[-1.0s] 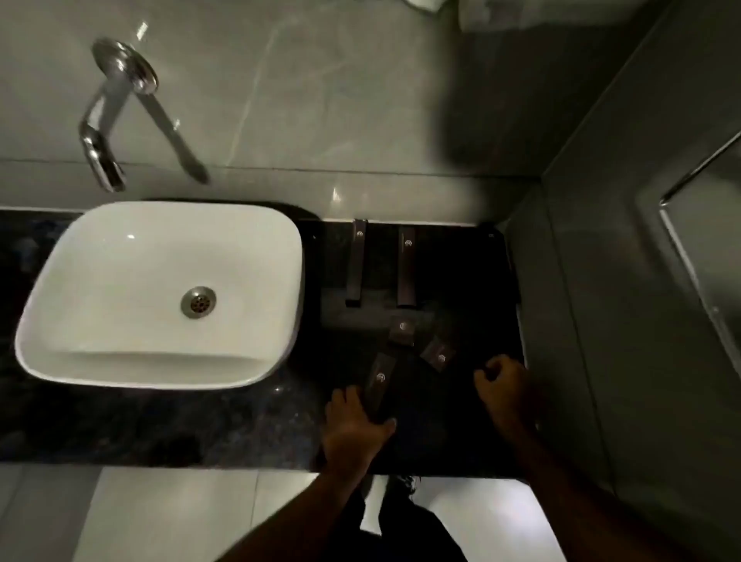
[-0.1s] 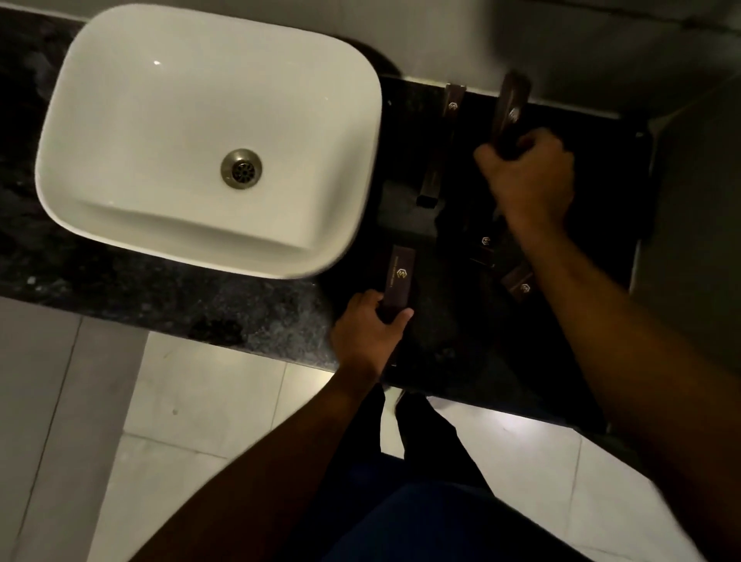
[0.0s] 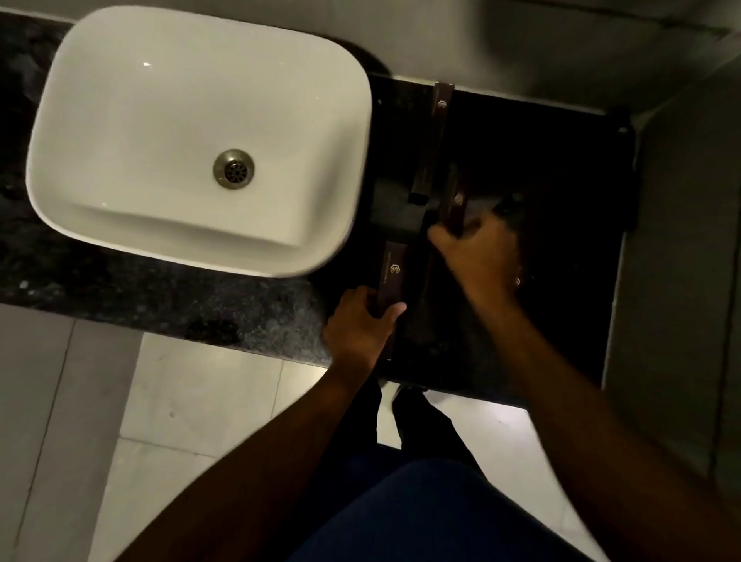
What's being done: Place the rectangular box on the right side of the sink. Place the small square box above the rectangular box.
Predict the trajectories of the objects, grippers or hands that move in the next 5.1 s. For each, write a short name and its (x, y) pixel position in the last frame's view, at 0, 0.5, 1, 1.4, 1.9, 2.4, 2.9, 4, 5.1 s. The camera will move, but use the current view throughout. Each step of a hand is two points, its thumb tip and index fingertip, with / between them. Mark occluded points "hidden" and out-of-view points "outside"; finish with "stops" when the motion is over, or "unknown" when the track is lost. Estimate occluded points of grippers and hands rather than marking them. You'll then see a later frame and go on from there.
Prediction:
long brown rectangular box: (452, 220) (418, 308) (420, 307) (420, 308) (420, 308) (419, 309) (436, 311) stops
slim brown rectangular box: (432, 143) (432, 143) (432, 143) (432, 143) (432, 143) (432, 143) (432, 143) (485, 335) (487, 329)
slim brown rectangular box: (622, 172) (622, 172) (622, 172) (622, 172) (622, 172) (622, 172) (618, 179) (508, 335) (514, 335)
left hand: (405, 301)/(378, 301) (382, 294)/(374, 280) (382, 294)/(374, 280) (381, 294)/(374, 278) (380, 295)/(373, 277) (382, 294)/(372, 276) (475, 238)/(473, 201) (495, 365)/(487, 361) (461, 264)/(481, 212)
right hand: (434, 225)/(460, 221) (401, 307)/(427, 300) (402, 306)/(428, 298) (405, 305)/(430, 297) (405, 305)/(431, 299) (405, 305)/(430, 298) (601, 203)/(628, 193) (495, 362)/(509, 357) (569, 293)/(577, 280)

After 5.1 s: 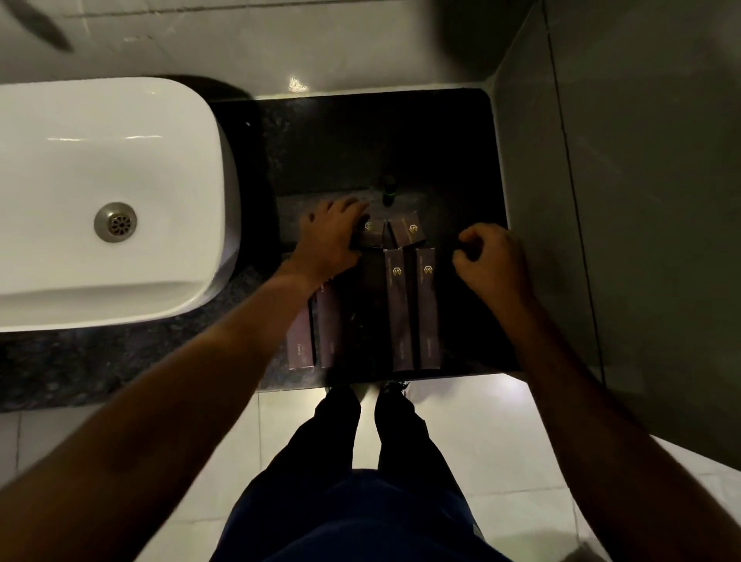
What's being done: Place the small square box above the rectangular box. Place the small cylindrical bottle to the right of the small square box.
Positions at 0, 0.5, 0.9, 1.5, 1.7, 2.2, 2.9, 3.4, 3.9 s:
small square brown box: (369, 232) (314, 218) (288, 222) stops
small square brown box: (406, 231) (395, 202) (319, 218) stops
small dark cylindrical bottle: (389, 189) (389, 189) (389, 189) (389, 189) (389, 189) (387, 189) (392, 208) stops
small dark cylindrical bottle: (463, 262) (463, 262) (463, 262) (463, 262) (463, 262) (479, 235) (422, 203) stops
left hand: (357, 256)/(362, 202) (319, 235)/(314, 205) (285, 226)/(286, 213) (304, 234)/(310, 186) (378, 226)/(365, 174) (399, 202)/(386, 171) (398, 215)/(395, 198) (379, 253)/(368, 235) (388, 296)/(370, 271)
right hand: (457, 255)/(462, 242) (382, 219)/(411, 189) (320, 244)/(318, 206) (458, 229)/(429, 203) (496, 301)/(459, 270) (461, 236)/(468, 210) (417, 216)/(418, 195) (436, 287)/(450, 265) (420, 311)/(439, 286)

